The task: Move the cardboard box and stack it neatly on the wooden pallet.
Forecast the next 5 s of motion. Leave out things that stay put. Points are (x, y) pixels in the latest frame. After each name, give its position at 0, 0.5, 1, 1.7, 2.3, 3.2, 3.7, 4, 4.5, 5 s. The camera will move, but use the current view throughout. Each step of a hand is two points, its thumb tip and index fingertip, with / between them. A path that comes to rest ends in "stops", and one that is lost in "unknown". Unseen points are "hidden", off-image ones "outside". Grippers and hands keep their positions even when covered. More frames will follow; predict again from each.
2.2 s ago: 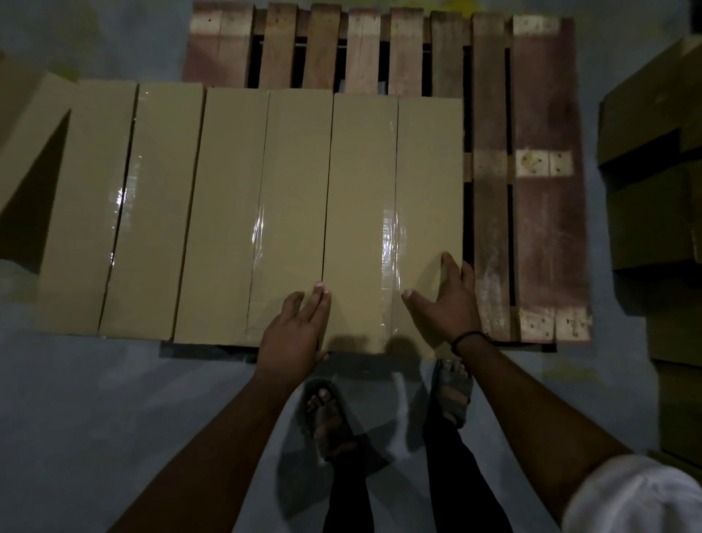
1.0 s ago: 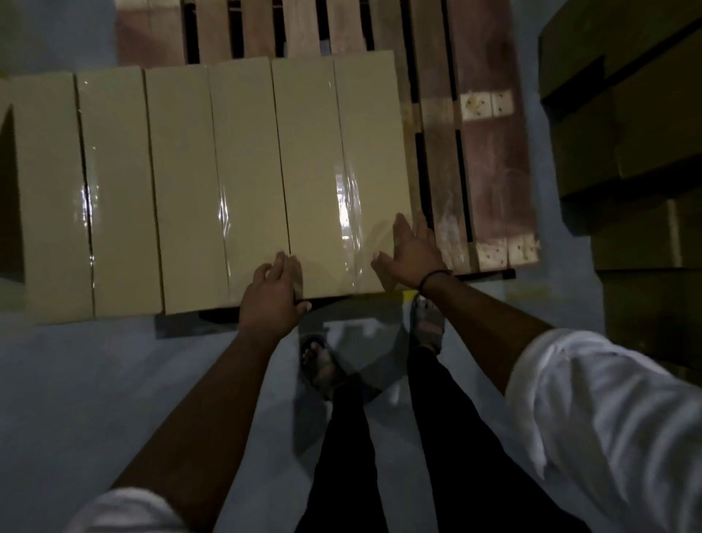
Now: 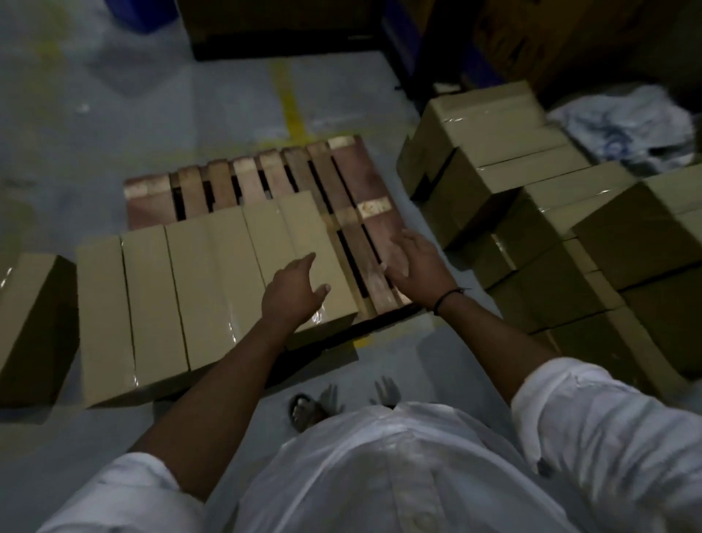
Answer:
taped brown cardboard box: (675, 308) (675, 308) (675, 308) (675, 308) (675, 308) (675, 308) (675, 308) outside outside outside
left hand: (329, 286)/(311, 252) (481, 310)/(471, 269) (663, 360)/(656, 314) outside outside outside outside outside outside outside
right hand: (385, 266)/(393, 239) (518, 295)/(532, 264) outside outside outside outside outside outside outside outside

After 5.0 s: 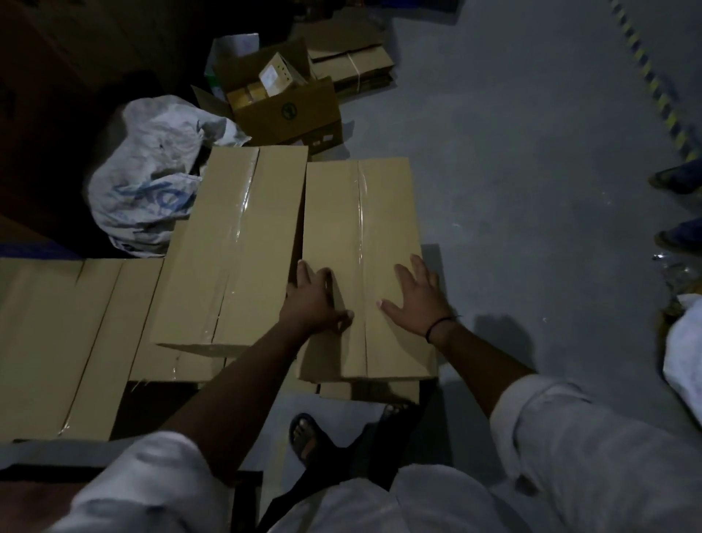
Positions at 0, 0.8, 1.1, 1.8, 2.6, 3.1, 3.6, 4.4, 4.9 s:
taped brown cardboard box: (363, 264) (382, 309) (375, 343) outside outside outside outside outside outside
left hand: (353, 316)/(328, 269) (393, 346)/(346, 298) (397, 469)/(331, 396) outside outside outside outside outside outside
right hand: (379, 301)/(398, 267) (399, 327)/(419, 292) (402, 441)/(428, 377) outside outside outside outside outside outside

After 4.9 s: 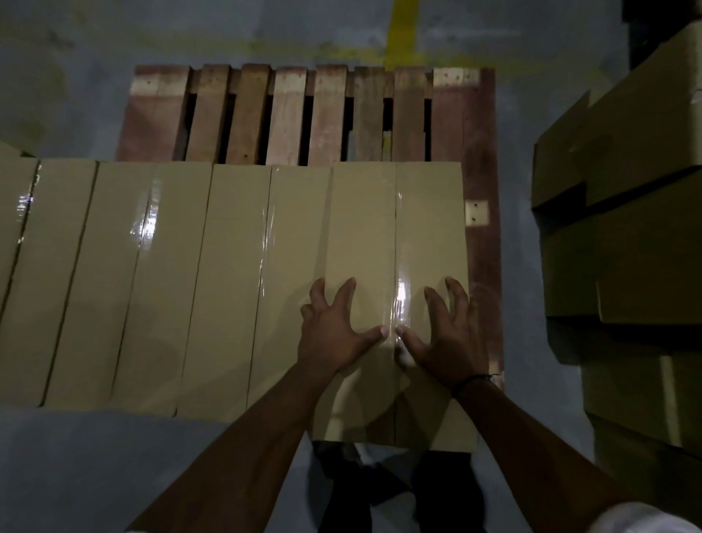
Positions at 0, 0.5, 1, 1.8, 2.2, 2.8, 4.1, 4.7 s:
left hand: (385, 328)/(349, 277) (376, 342)/(349, 291) (360, 343)/(333, 307) (331, 428)/(326, 373) (326, 428)/(320, 401) (308, 431)/(320, 402) (337, 459)/(336, 395) outside
right hand: (402, 329)/(428, 294) (399, 338)/(422, 298) (399, 346)/(422, 298) (395, 395)/(425, 343) (400, 421)/(451, 375) (407, 432)/(461, 383) (406, 417)/(452, 365) outside

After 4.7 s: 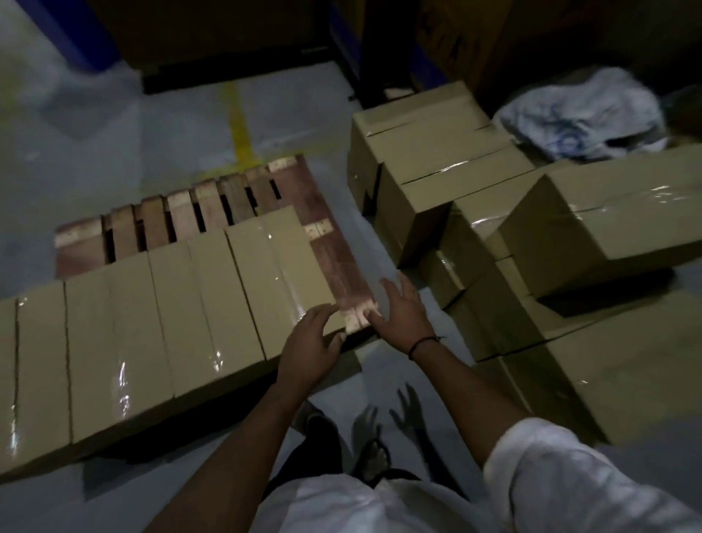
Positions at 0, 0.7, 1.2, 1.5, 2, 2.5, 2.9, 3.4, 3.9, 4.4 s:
taped brown cardboard box: (609, 225) (609, 225) (609, 225) (609, 225) (609, 225) (617, 226) (617, 229) (606, 233) (601, 234) (570, 225)
left hand: (342, 336)/(339, 306) (455, 253)/(459, 226) (508, 229)/(519, 207) (552, 212)/(561, 195) (564, 209)/(589, 192) (558, 220)/(588, 187) (601, 209)/(609, 188) (619, 200)/(636, 179) (641, 192)/(657, 169) (616, 185)/(620, 152)
right hand: (367, 312)/(383, 279) (494, 248)/(522, 231) (561, 247)/(596, 243) (599, 232)/(628, 233) (598, 214)/(632, 215) (603, 215)/(634, 216) (633, 210)/(659, 216) (657, 205)/(686, 214) (660, 206)/(688, 209) (636, 180)/(657, 181)

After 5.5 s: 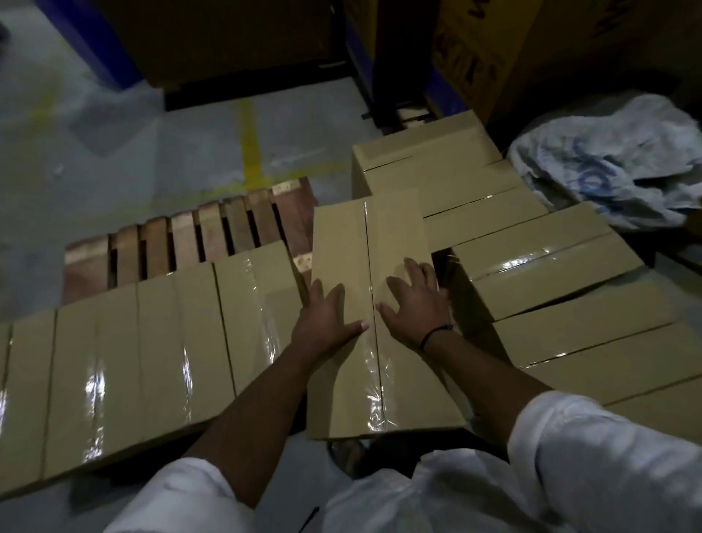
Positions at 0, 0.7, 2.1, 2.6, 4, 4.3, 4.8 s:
taped brown cardboard box: (374, 311) (355, 311) (341, 290) (340, 292) (330, 293) (330, 292) (318, 283)
left hand: (369, 325)/(337, 284) (350, 321)/(321, 293) (339, 326)/(321, 305) (341, 374)/(321, 328) (321, 372)/(311, 332) (330, 374)/(310, 335) (312, 387)/(284, 356)
right hand: (380, 303)/(389, 281) (358, 300)/(362, 277) (353, 303)/(353, 277) (361, 317)/(382, 291) (353, 323)/(371, 294) (353, 323)/(369, 292) (323, 353)/(319, 316)

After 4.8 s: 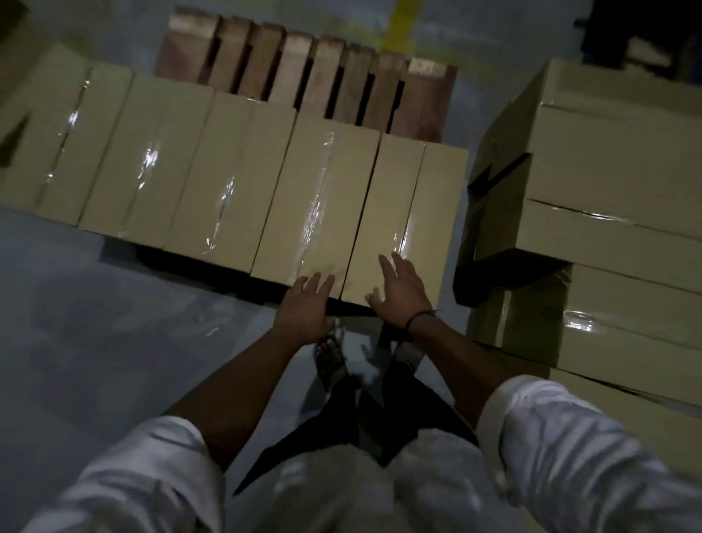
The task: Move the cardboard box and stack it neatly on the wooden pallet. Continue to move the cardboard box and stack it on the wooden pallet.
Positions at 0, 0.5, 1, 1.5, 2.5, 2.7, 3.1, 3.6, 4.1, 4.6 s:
left hand: (338, 317)/(328, 270) (295, 291)/(255, 245) (115, 342)/(75, 315) outside outside outside outside outside outside outside
right hand: (368, 293)/(385, 253) (346, 277)/(348, 229) (141, 282)/(139, 236) outside outside outside outside outside outside outside

